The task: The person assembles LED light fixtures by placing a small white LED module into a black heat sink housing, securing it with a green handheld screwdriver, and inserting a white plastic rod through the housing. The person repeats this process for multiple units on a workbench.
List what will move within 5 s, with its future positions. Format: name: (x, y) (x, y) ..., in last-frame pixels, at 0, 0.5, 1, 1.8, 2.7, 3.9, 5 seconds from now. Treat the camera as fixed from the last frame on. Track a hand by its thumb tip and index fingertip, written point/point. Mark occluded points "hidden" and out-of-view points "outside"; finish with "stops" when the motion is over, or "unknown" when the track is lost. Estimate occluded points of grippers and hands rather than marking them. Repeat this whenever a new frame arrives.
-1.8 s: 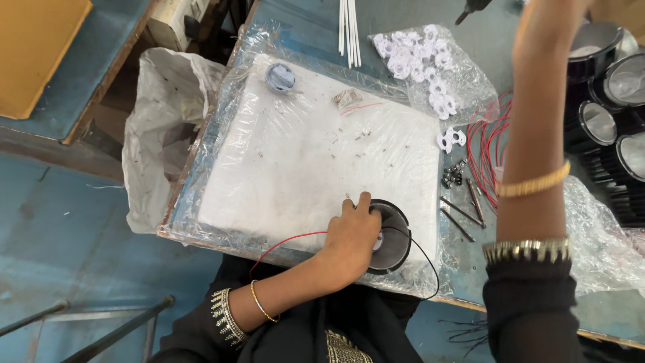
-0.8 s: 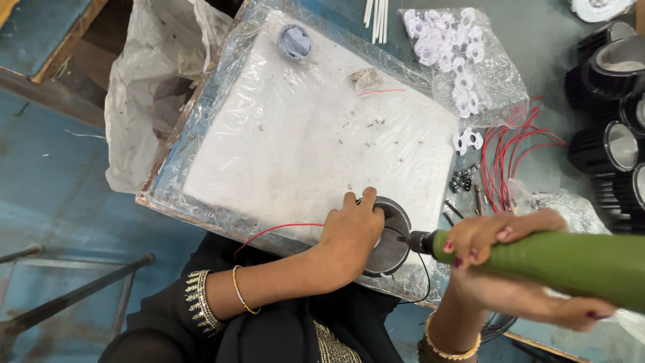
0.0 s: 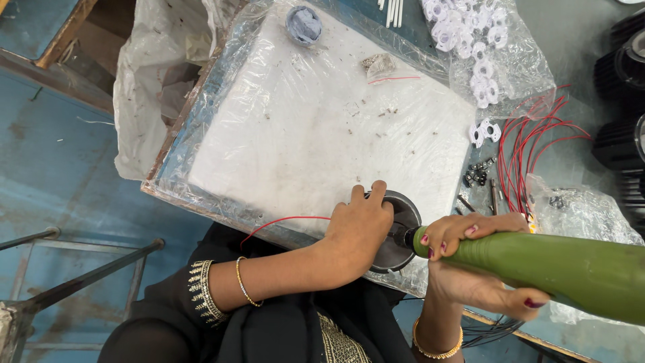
black finned heat sink housing with wired LED: (394, 232) (401, 235) (404, 226) (380, 208) (399, 194) (391, 218) (391, 218)
green electric screwdriver: (534, 266) (551, 273) (553, 259) (570, 231) (594, 192) (599, 227) (611, 236)
left hand: (368, 239)/(373, 220) (367, 246)/(378, 220) (369, 237)/(382, 211) (374, 207)/(385, 185) (397, 189)/(411, 168) (391, 103)/(395, 104) (427, 236)/(422, 223)
right hand: (550, 314)/(479, 235) (564, 331)/(488, 237) (559, 306)/(485, 222) (576, 280)/(495, 202) (609, 236)/(524, 176) (613, 270)/(530, 211) outside/(563, 241)

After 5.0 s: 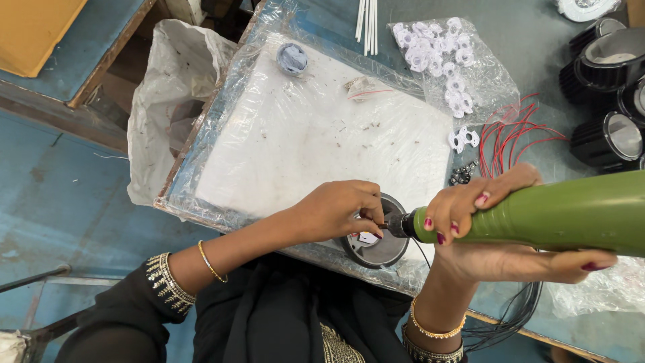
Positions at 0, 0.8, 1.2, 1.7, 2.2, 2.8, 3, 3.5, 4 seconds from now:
black finned heat sink housing with wired LED: (377, 234) (377, 234) (377, 234) (341, 208) (342, 206) (342, 199) (340, 188) stops
green electric screwdriver: (529, 215) (470, 197) (443, 203) (403, 195) (394, 196) (390, 192) (391, 175) (397, 173) (397, 177)
left hand: (379, 237)/(373, 225) (319, 229)/(316, 224) (298, 230)/(302, 220) (323, 231)/(316, 185) (330, 224)/(332, 175) (331, 215)/(332, 168) (331, 206)/(331, 161) (328, 201)/(330, 158) (327, 199)/(328, 156)
right hand: (626, 281)/(490, 224) (460, 244)/(391, 191) (423, 240)/(371, 191) (399, 214)/(369, 187) (399, 216)/(364, 189) (376, 205)/(362, 181) (371, 184)/(361, 167) (384, 180)/(372, 167) (386, 181)/(378, 168)

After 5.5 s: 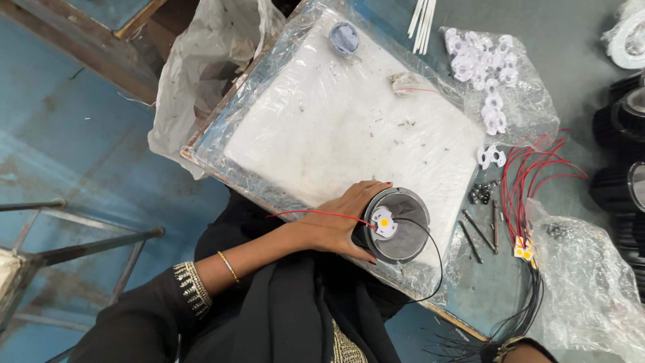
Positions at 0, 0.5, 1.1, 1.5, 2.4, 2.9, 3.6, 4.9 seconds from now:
black finned heat sink housing with wired LED: (393, 225) (390, 237) (370, 241) (359, 224) (343, 189) (341, 190) (343, 192) (334, 231)
left hand: (372, 264)/(390, 185) (373, 275)/(382, 196) (351, 272)/(366, 191) (354, 242)/(369, 176) (336, 156)/(346, 147) (335, 157)/(345, 145) (336, 163)/(344, 147) (334, 146)/(351, 135)
right hand: (629, 304)/outside (535, 302)/(603, 297) (395, 246)/(397, 236) (372, 248)/(394, 232) (353, 248)/(360, 267) (346, 248)/(351, 266) (344, 242)/(345, 263) (355, 241)/(363, 211)

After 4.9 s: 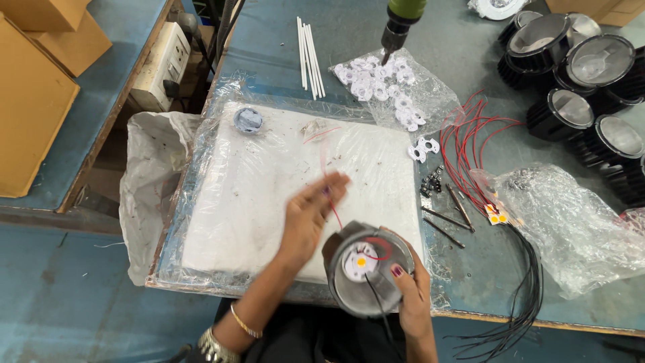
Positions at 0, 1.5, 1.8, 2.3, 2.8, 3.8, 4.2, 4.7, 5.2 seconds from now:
black finned heat sink housing with wired LED: (369, 269) (339, 258) (332, 259) (325, 257) (324, 257) (331, 285) (322, 272) (318, 264) (322, 258)
left hand: (328, 189)/(339, 172) (319, 260)/(312, 226) (309, 259)/(309, 226) (302, 256)/(304, 224) (301, 261)/(303, 224) (307, 325)/(322, 260) (296, 290)/(312, 237) (289, 273)/(307, 226) (307, 272)/(306, 225)
right hand: (394, 269)/(386, 235) (404, 323)/(403, 315) (438, 298)/(418, 295) (352, 299)/(349, 342) (338, 280)/(344, 322) (351, 239)/(344, 243) (426, 204)/(415, 209) (384, 210)/(374, 204) (362, 204)/(353, 209)

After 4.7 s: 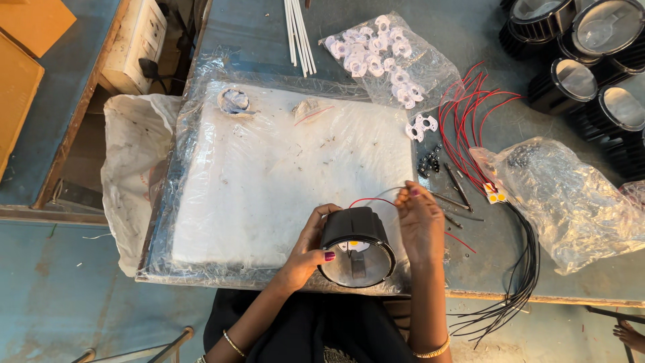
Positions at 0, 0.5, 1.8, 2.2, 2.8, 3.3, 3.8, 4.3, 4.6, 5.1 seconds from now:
black finned heat sink housing with wired LED: (357, 247) (350, 240) (329, 223) (330, 221) (329, 215) (329, 214) (327, 164) (365, 185) stops
left hand: (329, 256)/(339, 210) (345, 255)/(340, 210) (329, 236)/(330, 196) (330, 234)/(332, 195) (327, 224)/(325, 189) (325, 219)/(328, 189) (320, 179)/(340, 163) (309, 87)/(302, 74) (320, 68)/(303, 48) (329, 42)/(325, 48)
right hand: (413, 192)/(402, 186) (387, 186)/(377, 192) (359, 194)/(357, 197) (358, 194)/(357, 195) (361, 188)/(357, 190) (356, 181)/(351, 185) (375, 136)/(391, 123) (397, 181)/(440, 157) (432, 194)/(461, 164) (448, 202)/(436, 197)

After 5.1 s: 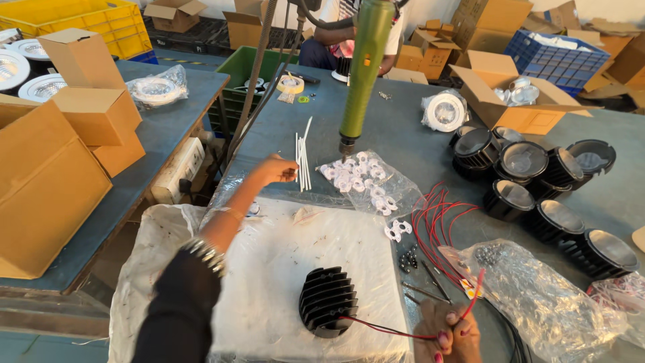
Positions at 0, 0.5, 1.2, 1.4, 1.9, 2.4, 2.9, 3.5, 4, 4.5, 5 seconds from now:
black finned heat sink housing with wired LED: (328, 302) (328, 302) (328, 302) (328, 302) (328, 302) (328, 302) (328, 302) (357, 310) (357, 318) (372, 328) (376, 331)
white plastic rod: (304, 139) (251, 226) (279, 240) (293, 236) (325, 237) (436, 222) (544, 262) (465, 221) (467, 292) outside outside
left hand: (320, 158)/(316, 163) (277, 270)/(287, 266) (322, 313)/(328, 301) (333, 313)/(338, 301) (347, 322)/(354, 314) (369, 342)/(383, 323) (386, 324)/(391, 329) (374, 327)/(376, 317) outside/(341, 276) outside/(364, 298) outside/(372, 303)
right hand: (467, 329)/(452, 322) (354, 341)/(351, 351) (356, 341)/(367, 334) (357, 353)/(356, 344) (365, 354)/(375, 328) (389, 337)/(377, 311) (418, 297)/(415, 287) (379, 308)/(382, 301) (375, 345)/(375, 328) outside/(415, 361) outside/(406, 356)

